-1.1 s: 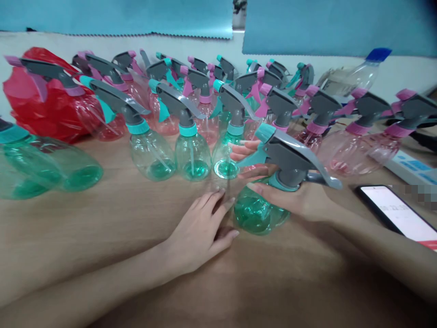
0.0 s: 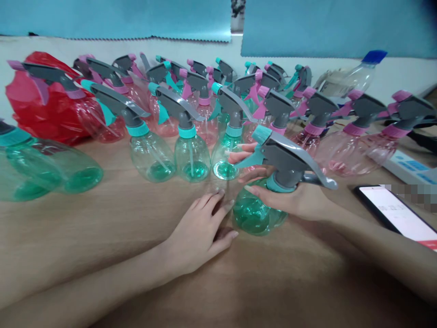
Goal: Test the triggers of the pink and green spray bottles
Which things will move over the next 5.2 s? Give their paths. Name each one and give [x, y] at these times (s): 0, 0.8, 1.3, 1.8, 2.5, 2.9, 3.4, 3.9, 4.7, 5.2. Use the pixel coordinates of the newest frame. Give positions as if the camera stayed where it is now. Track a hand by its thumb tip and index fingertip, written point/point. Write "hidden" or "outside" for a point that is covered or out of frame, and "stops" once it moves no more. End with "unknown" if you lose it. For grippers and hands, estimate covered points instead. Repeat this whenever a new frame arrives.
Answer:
right hand: [246, 187]/[231, 165] [254, 186]/[232, 168] [256, 189]/[242, 175] [259, 188]/[250, 189] [254, 188]/[236, 153] [253, 189]/[239, 152] [255, 189]/[237, 162] [254, 187]/[240, 162] [259, 185]/[259, 183] [252, 188]/[246, 181]

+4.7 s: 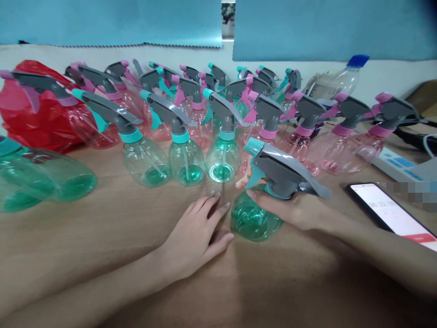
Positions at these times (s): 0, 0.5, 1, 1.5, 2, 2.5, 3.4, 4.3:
green spray bottle with teal trigger: [268, 198] [268, 199] [269, 202] [276, 205] [270, 202] [270, 201] [271, 202] [248, 221]
left hand: [231, 236]/[229, 207] [231, 236]/[229, 208] [230, 236]/[229, 208] [231, 236]/[229, 210] [231, 236]/[230, 207] [231, 236]/[229, 209] [232, 236]/[229, 208] [237, 257]/[233, 202]
right hand: [251, 189]/[250, 187] [245, 192]/[238, 185] [235, 208]/[233, 192] [258, 200]/[233, 168] [249, 198]/[226, 159] [253, 194]/[225, 168] [255, 195]/[253, 184] [220, 208]/[218, 171]

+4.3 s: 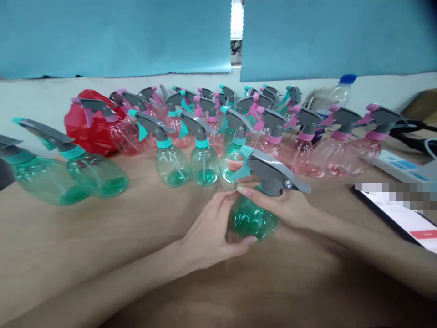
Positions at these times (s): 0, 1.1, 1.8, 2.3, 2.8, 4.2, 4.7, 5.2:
green spray bottle with teal trigger: [263, 200] [125, 182] [136, 165] [132, 165] [130, 158] stops
green spray bottle with teal trigger: [168, 154] [168, 154] [168, 154] [168, 160] [175, 184] hidden hidden [294, 189]
left hand: [253, 240]/[248, 193] [129, 199]/[110, 177] [139, 180]/[121, 165] [136, 178]/[120, 160] [176, 216]/[155, 177] [257, 230]/[252, 199] [249, 223]/[244, 196] [248, 223]/[245, 196]
right hand: [240, 191]/[238, 163] [159, 171]/[169, 159] [159, 169]/[175, 156] [156, 172]/[171, 154] [162, 205]/[183, 174] unknown

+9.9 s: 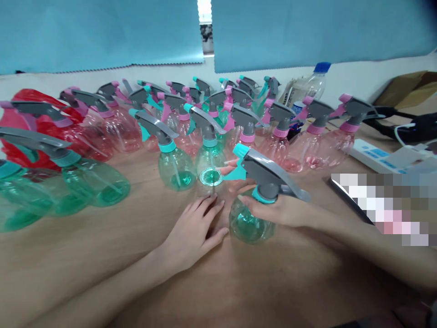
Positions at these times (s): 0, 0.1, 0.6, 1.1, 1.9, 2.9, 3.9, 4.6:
right hand: [242, 198]/[226, 165] [242, 198]/[225, 164] [241, 198]/[219, 181] [241, 198]/[221, 165] [247, 200]/[241, 206] [240, 197]/[219, 175] [238, 197]/[222, 166] [238, 197]/[226, 198]

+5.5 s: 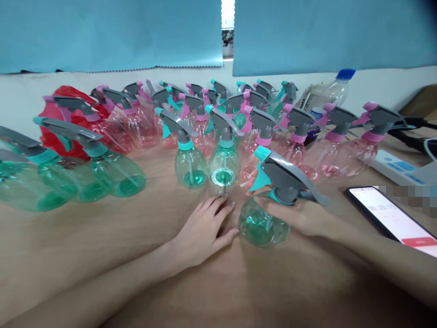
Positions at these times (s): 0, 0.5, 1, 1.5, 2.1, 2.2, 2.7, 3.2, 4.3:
green spray bottle with teal trigger: [275, 203] [275, 204] [274, 204] [275, 204] [275, 204] [275, 205] [275, 205] [275, 205] [270, 213]
left hand: [237, 232]/[236, 206] [237, 233]/[236, 206] [238, 232]/[236, 206] [238, 231]/[236, 205] [238, 231]/[237, 205] [238, 231]/[237, 205] [238, 231]/[236, 205] [239, 231]/[237, 204] [244, 244]/[242, 205]
right hand: [259, 200]/[249, 190] [253, 202]/[239, 172] [252, 200]/[238, 168] [256, 198]/[238, 168] [251, 199]/[232, 171] [251, 199]/[232, 180] [252, 199]/[235, 170] [252, 201]/[238, 171] [245, 207]/[231, 179]

